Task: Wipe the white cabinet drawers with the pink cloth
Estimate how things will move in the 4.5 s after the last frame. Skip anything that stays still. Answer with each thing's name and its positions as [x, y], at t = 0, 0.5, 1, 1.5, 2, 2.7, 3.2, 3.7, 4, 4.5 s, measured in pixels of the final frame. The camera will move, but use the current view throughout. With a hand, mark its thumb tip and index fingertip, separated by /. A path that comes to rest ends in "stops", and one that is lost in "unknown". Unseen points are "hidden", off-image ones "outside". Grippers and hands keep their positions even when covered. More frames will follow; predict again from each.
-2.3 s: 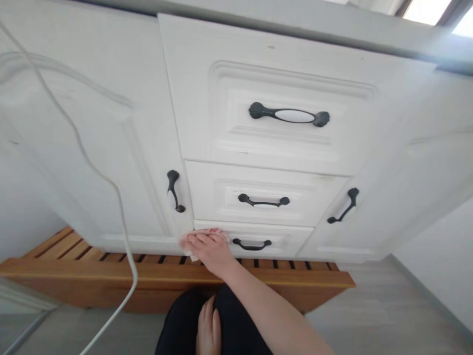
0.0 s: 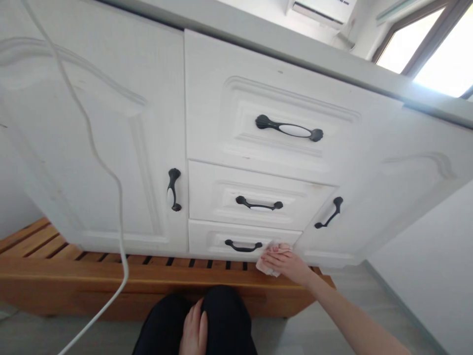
pink patterned cloth: [273, 258] [280, 267] [301, 350] outside outside outside outside [293, 354] outside [293, 354]
left hand: [202, 314]/[204, 301] [202, 316]/[202, 303] [208, 322]/[207, 305] outside/[276, 328] outside/[312, 343] outside/[312, 343] [296, 342]/[282, 326] [294, 340]/[294, 337] [296, 354]/[290, 344] [284, 330]/[285, 329]
right hand: [278, 261]/[262, 261] [280, 271]/[269, 264] [300, 347]/[296, 335] outside/[300, 330] outside/[316, 354] outside outside/[296, 354] outside/[296, 341] outside/[303, 353] [323, 346]/[303, 349]

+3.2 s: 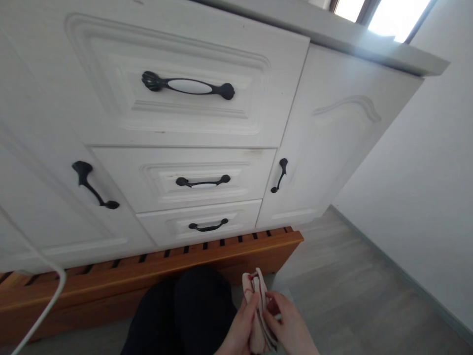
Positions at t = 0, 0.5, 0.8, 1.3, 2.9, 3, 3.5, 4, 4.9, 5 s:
pink patterned cloth: [256, 306] [259, 300] [265, 309] [258, 300] [254, 311] [258, 309] [255, 305] [282, 315] [283, 324] [280, 324]
left hand: [256, 290]/[254, 282] [255, 289]/[261, 287] [259, 300]/[259, 293] [248, 285]/[252, 283] unknown
right hand: [269, 310]/[263, 299] [264, 313]/[264, 289] [275, 301]/[271, 296] [283, 286]/[270, 293] [271, 306]/[257, 302] [268, 306]/[261, 296] [262, 320]/[259, 300] [299, 314]/[285, 289] [299, 320]/[294, 310] [296, 323]/[300, 325]

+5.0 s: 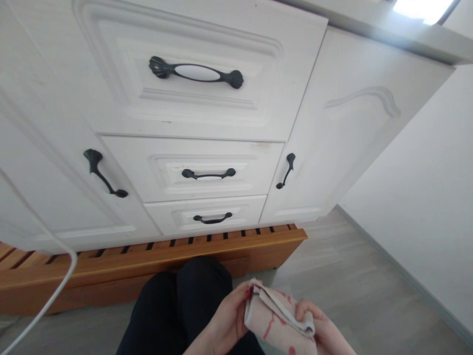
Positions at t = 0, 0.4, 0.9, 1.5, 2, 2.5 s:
pink patterned cloth: [280, 318] [283, 326] [271, 309] [249, 295] [244, 296] [273, 278]
left hand: [254, 290]/[262, 288] [266, 325]/[274, 309] [256, 311]/[258, 284] [246, 302]/[247, 282] [242, 301]/[251, 289] [238, 241]/[238, 225]
right hand: [296, 318]/[300, 320] [297, 317]/[298, 331] [288, 300]/[280, 290] [264, 314]/[258, 283] unknown

